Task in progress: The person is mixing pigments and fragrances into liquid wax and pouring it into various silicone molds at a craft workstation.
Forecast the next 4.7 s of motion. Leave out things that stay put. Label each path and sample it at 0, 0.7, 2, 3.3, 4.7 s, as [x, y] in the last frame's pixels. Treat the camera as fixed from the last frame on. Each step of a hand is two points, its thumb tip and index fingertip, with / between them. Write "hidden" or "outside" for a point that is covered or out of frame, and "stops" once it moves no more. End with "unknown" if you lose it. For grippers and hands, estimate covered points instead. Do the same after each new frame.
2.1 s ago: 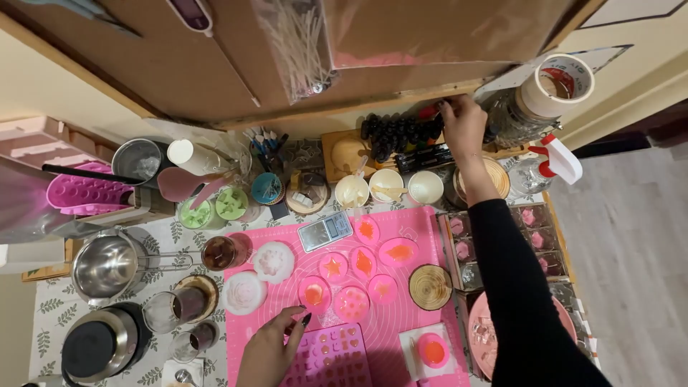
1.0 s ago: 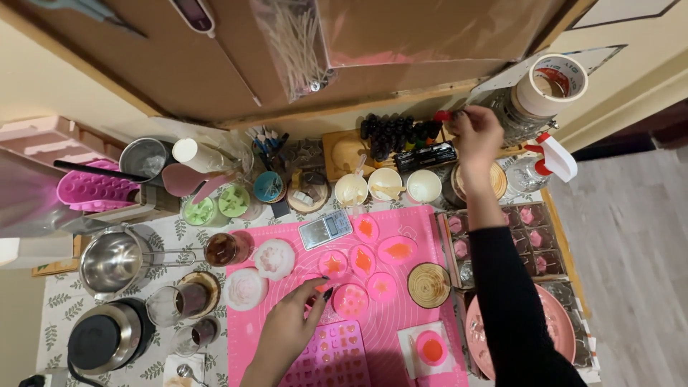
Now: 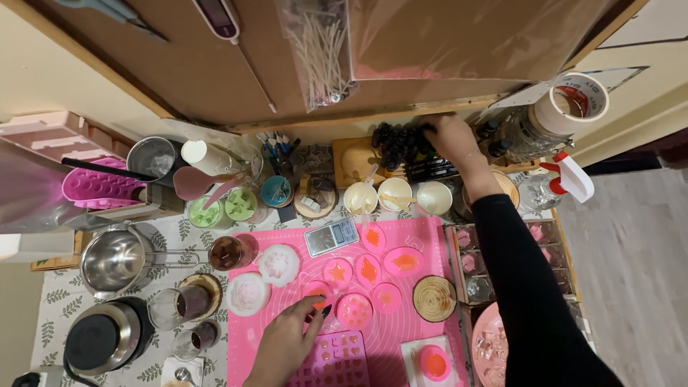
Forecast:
small dark pigment bottle: hidden [452, 122] [461, 125] outside [250, 318]
small black bottle cap: hidden hidden [448, 127] outside [144, 370]
left hand: [319, 316]/[320, 297] [320, 317]/[319, 297] [324, 318]/[324, 299] outside [131, 362]/[150, 381]
right hand: [426, 134]/[421, 124] [453, 123]/[454, 111] [479, 122]/[476, 117] [259, 372]/[254, 378] [246, 322]/[254, 315]

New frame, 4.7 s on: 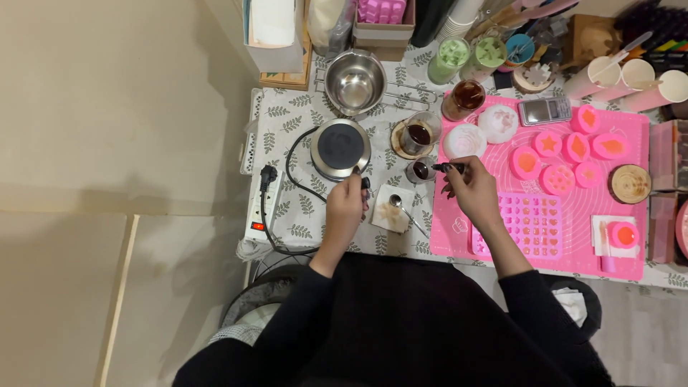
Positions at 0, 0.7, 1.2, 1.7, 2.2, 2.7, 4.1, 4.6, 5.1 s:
small dark pigment bottle: [450, 168] [442, 164] [440, 165] [442, 165] [443, 165] [447, 171] [463, 209] [557, 197] outside
small black bottle cap: [365, 184] [360, 198] [365, 202] [368, 202] [372, 202] [381, 188] [462, 199] [558, 190] outside
left hand: [357, 173]/[365, 196] [351, 188]/[361, 211] [358, 192]/[366, 215] [360, 192]/[368, 214] [365, 192]/[372, 212] [376, 183]/[382, 196] [459, 200]/[455, 181] [562, 189]/[553, 191] [664, 166]/[664, 116]
right hand: [450, 170]/[452, 167] [439, 164]/[444, 163] [437, 165]/[441, 164] [440, 164]/[444, 164] [440, 165]/[443, 165] [452, 172]/[450, 168] [464, 215]/[460, 202] [562, 199]/[551, 200] outside

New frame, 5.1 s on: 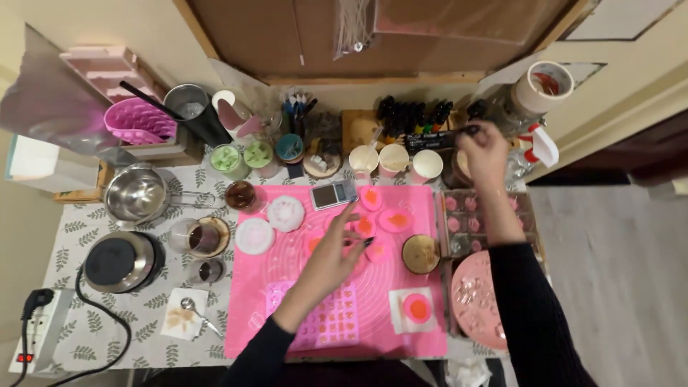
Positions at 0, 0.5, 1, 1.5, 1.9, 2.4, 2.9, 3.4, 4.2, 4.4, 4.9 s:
metal spoon: [201, 317] [201, 317] [201, 317] [201, 317] [215, 306] [213, 312] [224, 314] [223, 312] [163, 311] [153, 330] [147, 320]
stained white tissue: [184, 314] [184, 314] [184, 314] [184, 308] [212, 304] [213, 299] [220, 303] [219, 303] [166, 297] [156, 294] [96, 286]
left hand: [368, 247]/[355, 200] [259, 274]/[234, 253] [174, 327]/[196, 331] [156, 330]/[144, 323] [197, 310]/[189, 307] [191, 304]/[197, 304] [198, 302]/[206, 304] [204, 304]/[205, 299] [140, 307]/[157, 286] [146, 302]/[161, 293] [86, 300]/[101, 292]
right hand: [462, 138]/[466, 125] [426, 107]/[432, 103] [435, 136]/[437, 121] [248, 326]/[249, 307] [232, 322]/[235, 306] [222, 324]/[233, 317] [234, 326]/[236, 329] [236, 327]/[235, 327] [181, 330]/[177, 325] [164, 335]/[166, 327] [170, 334]/[174, 330]

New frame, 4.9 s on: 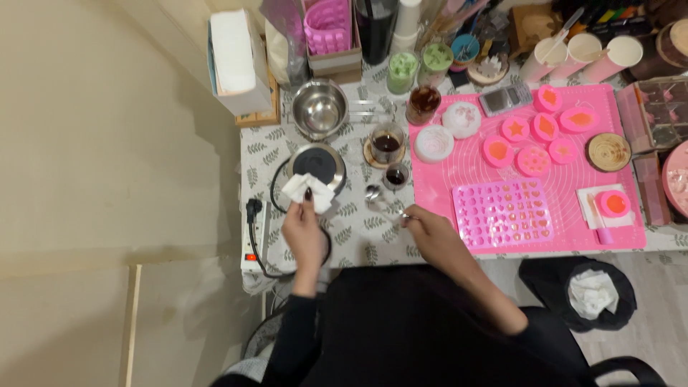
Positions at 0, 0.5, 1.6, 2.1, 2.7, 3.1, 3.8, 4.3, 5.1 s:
small glass beaker of dark wax: [397, 175] [397, 175] [398, 175] [428, 154] [432, 143] [428, 144] [430, 140] [435, 142] [438, 144]
metal spoon: [389, 205] [368, 188] [469, 180] [458, 149] [448, 149] [441, 150] [441, 149] [446, 149] [457, 145]
stained white tissue: [308, 191] [379, 208] hidden hidden hidden hidden hidden hidden hidden
left hand: [309, 201]/[314, 196] [375, 204]/[385, 211] [407, 186]/[386, 167] [437, 166]/[416, 143] [438, 159]/[417, 133] [437, 159]/[414, 133] [439, 161]/[418, 131] [441, 158]/[422, 130] [447, 159]/[428, 133]
right hand: [405, 220]/[400, 220] [388, 224]/[381, 223] [495, 179]/[489, 179] [469, 167]/[468, 157] [452, 162]/[447, 151] [446, 166]/[442, 155] [449, 166]/[442, 155] [451, 166]/[449, 154] [459, 153]/[458, 144]

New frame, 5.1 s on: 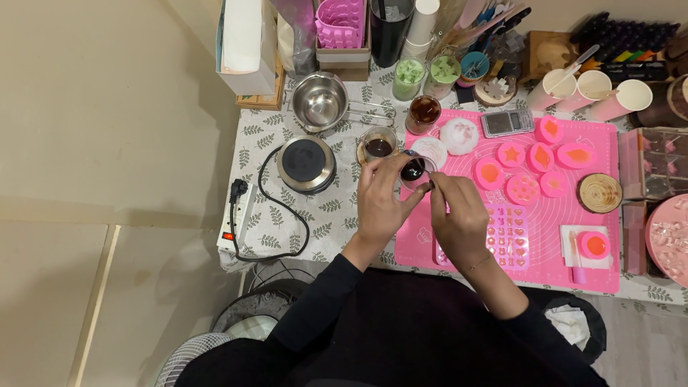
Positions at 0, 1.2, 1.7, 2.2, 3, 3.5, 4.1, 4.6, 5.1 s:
small glass beaker of dark wax: [415, 171] [414, 173] [415, 174] [415, 169] [416, 169] [413, 169] [416, 146] [419, 113] [425, 134]
metal spoon: [428, 175] [424, 184] [420, 183] [417, 179] [424, 176] [421, 180] [432, 109] [438, 72] [452, 123]
left hand: [425, 187]/[409, 159] [425, 191]/[410, 161] [421, 190]/[410, 159] [418, 188]/[411, 155] [422, 185]/[411, 154] [422, 186]/[409, 156] [416, 139]/[422, 120] [422, 101]/[431, 80] [428, 164]/[428, 111]
right hand: [436, 183]/[435, 174] [433, 193]/[432, 183] [425, 196]/[423, 187] [422, 194]/[421, 182] [432, 192]/[431, 182] [429, 193]/[429, 183] [439, 85]/[431, 94] [451, 41]/[444, 49] [482, 130]/[475, 123]

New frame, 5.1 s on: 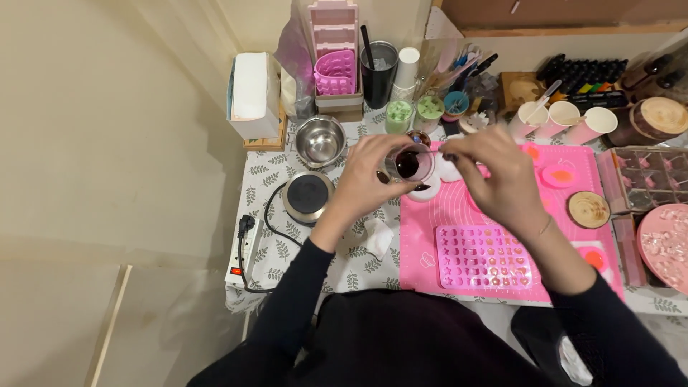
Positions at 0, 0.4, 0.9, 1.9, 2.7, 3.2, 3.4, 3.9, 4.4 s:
small glass beaker of dark wax: [409, 163] [412, 184] [411, 188] [404, 207] [402, 210] [407, 215] stops
metal spoon: [430, 153] [426, 182] [421, 190] [412, 210] [405, 219] [408, 218] [416, 219] stops
left hand: [415, 190]/[410, 144] [419, 204]/[408, 165] [421, 209]/[408, 172] [415, 224]/[401, 192] [408, 226]/[397, 194] [413, 231]/[402, 197] stops
right hand: [456, 157]/[449, 151] [441, 200]/[435, 186] [433, 206]/[429, 195] [420, 217]/[418, 210] [413, 224]/[410, 215] [415, 224]/[413, 215] [425, 226]/[422, 218] [426, 229]/[423, 221] [428, 232]/[425, 224]

